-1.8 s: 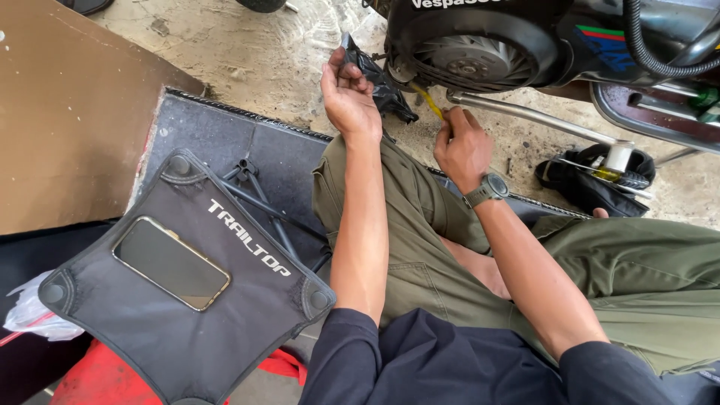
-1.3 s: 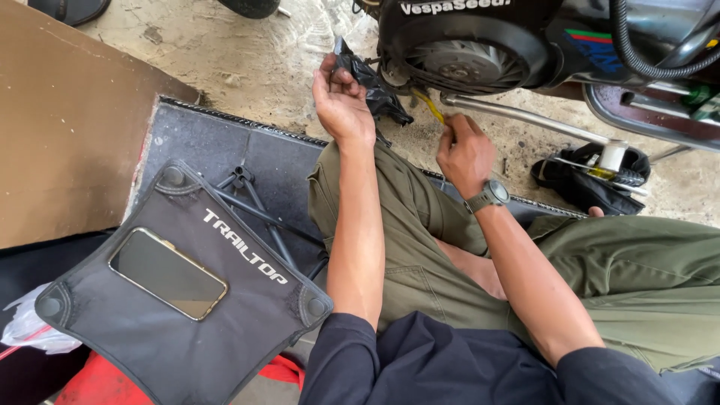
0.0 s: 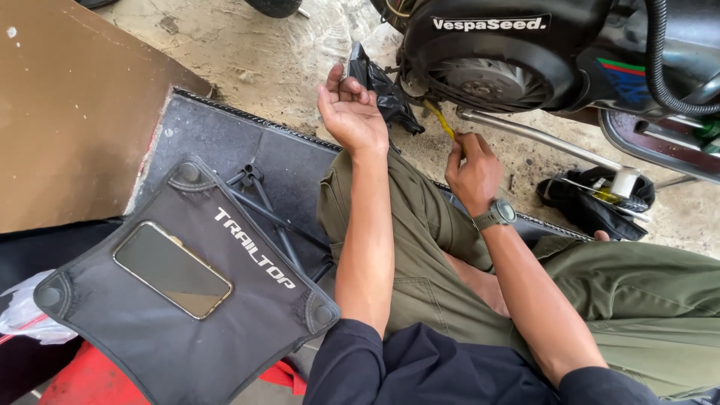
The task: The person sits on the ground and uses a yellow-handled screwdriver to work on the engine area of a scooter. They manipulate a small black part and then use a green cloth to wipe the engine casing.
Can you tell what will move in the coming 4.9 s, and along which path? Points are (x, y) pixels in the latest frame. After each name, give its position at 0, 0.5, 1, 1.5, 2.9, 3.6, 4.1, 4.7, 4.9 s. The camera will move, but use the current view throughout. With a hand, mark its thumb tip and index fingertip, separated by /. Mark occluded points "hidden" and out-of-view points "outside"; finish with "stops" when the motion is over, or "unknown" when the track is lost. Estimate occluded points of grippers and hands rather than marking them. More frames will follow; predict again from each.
yellow-handled tool: (446, 125) (438, 125) (450, 127) (441, 123) (438, 130) (452, 129) (452, 138) (452, 135) (456, 126)

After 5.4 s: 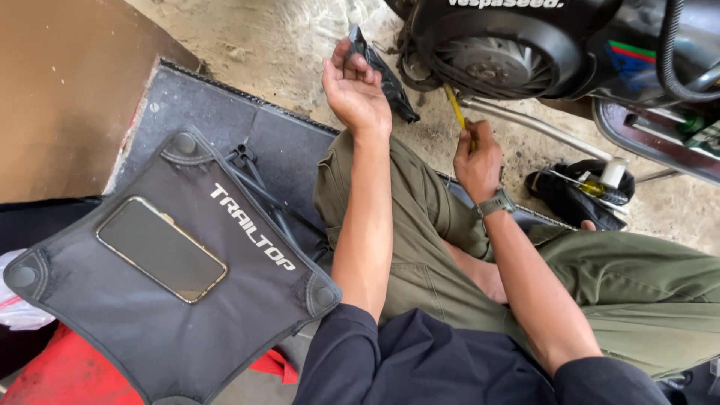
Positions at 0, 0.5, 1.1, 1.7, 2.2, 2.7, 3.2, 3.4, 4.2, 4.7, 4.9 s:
yellow-handled tool: (459, 116) (459, 119) (457, 122) (452, 124) (451, 123) (446, 111) (456, 111) (444, 112) (446, 122) stops
right hand: (466, 135)/(464, 133) (465, 134)/(464, 133) (464, 138)/(467, 135) (460, 134)/(459, 132) (458, 135)/(455, 133) (458, 127)/(457, 126) (465, 127)/(458, 127) (455, 127)/(452, 125) (455, 138)/(453, 133) (454, 124)/(438, 122) (453, 120)/(442, 118)

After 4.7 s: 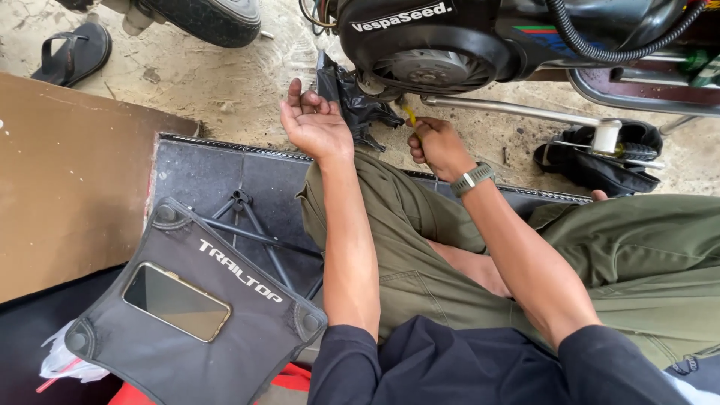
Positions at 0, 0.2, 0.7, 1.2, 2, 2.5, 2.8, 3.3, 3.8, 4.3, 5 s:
yellow-handled tool: (413, 119) (412, 124) (409, 124) (433, 141) (479, 154) hidden hidden hidden (487, 151) stops
green checkered cloth: (705, 70) (705, 70) (705, 70) (705, 70) outside outside (525, 147) (449, 120) (370, 107) (373, 100) (382, 104)
left hand: (280, 105)/(296, 85) (281, 104)/(297, 85) (281, 103)/(297, 84) (288, 101)/(303, 83) outside outside/(717, 110) (443, 160)/(438, 142) (441, 133)/(428, 126) (349, 123)/(352, 124) (359, 106)/(362, 105) (365, 112)/(363, 105)
right hand: (420, 128)/(406, 128) (417, 125)/(406, 126) (410, 121)/(402, 124) (435, 136)/(427, 146) (499, 143)/(506, 138) (495, 173)/(502, 172) (478, 169)/(487, 172) (464, 166)/(454, 162) (491, 170)/(469, 151) (472, 174)/(449, 152) (483, 180)/(461, 152)

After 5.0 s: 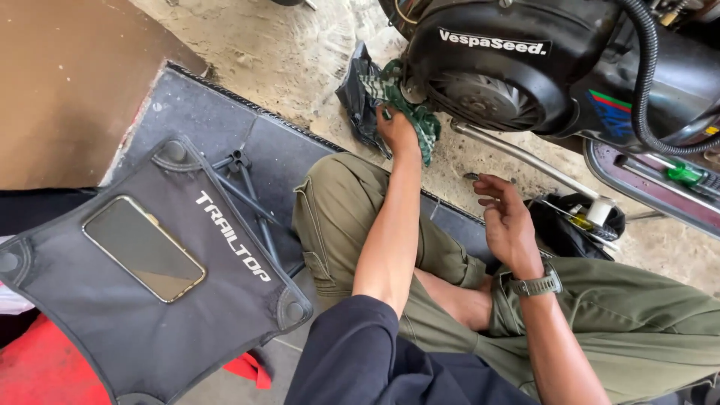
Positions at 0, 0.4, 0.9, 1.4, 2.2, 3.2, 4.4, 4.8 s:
green checkered cloth: (405, 108) (421, 125) (414, 144) (407, 114) (423, 124) (431, 123) (426, 119) (418, 122)
left hand: (392, 109)/(391, 103) (409, 121)/(409, 118) (393, 114)/(391, 119) (386, 104)/(386, 103) (401, 116)/(407, 118) (430, 116)/(410, 121) (427, 109)/(408, 108) (425, 122)/(414, 116)
right hand: (494, 208)/(483, 176) (498, 208)/(489, 173) (513, 212)/(504, 181) (510, 208)/(500, 178) (506, 214)/(504, 178) (491, 212)/(490, 175) (520, 208)/(524, 173) (503, 204)/(506, 169)

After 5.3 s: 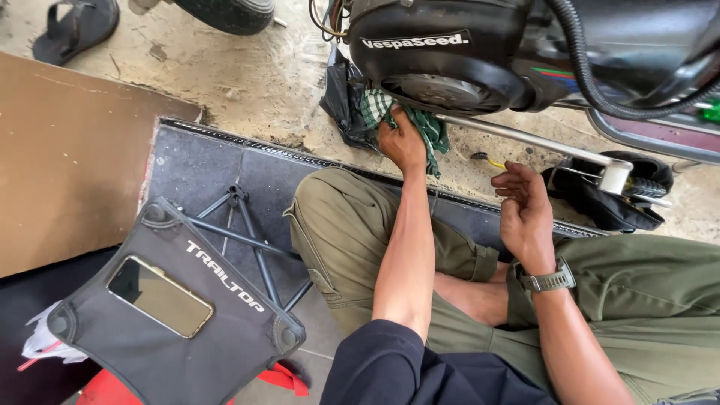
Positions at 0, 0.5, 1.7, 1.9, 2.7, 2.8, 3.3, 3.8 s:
green checkered cloth: (407, 121) (391, 133) (396, 137) (418, 148) (506, 161) (490, 164) (471, 160) (442, 148)
left hand: (394, 105)/(404, 118) (373, 127)/(368, 134) (362, 136)/(374, 140) (380, 141)/(392, 147) (480, 144)/(467, 148) (463, 142)/(456, 147) (442, 144)/(427, 145) (418, 149)/(412, 152)
right hand: (514, 200)/(511, 163) (528, 207)/(526, 172) (499, 202)/(489, 178) (475, 179)/(480, 155) (587, 139)/(596, 130) (548, 149)/(553, 133) (521, 146)/(522, 130) (479, 155)/(473, 124)

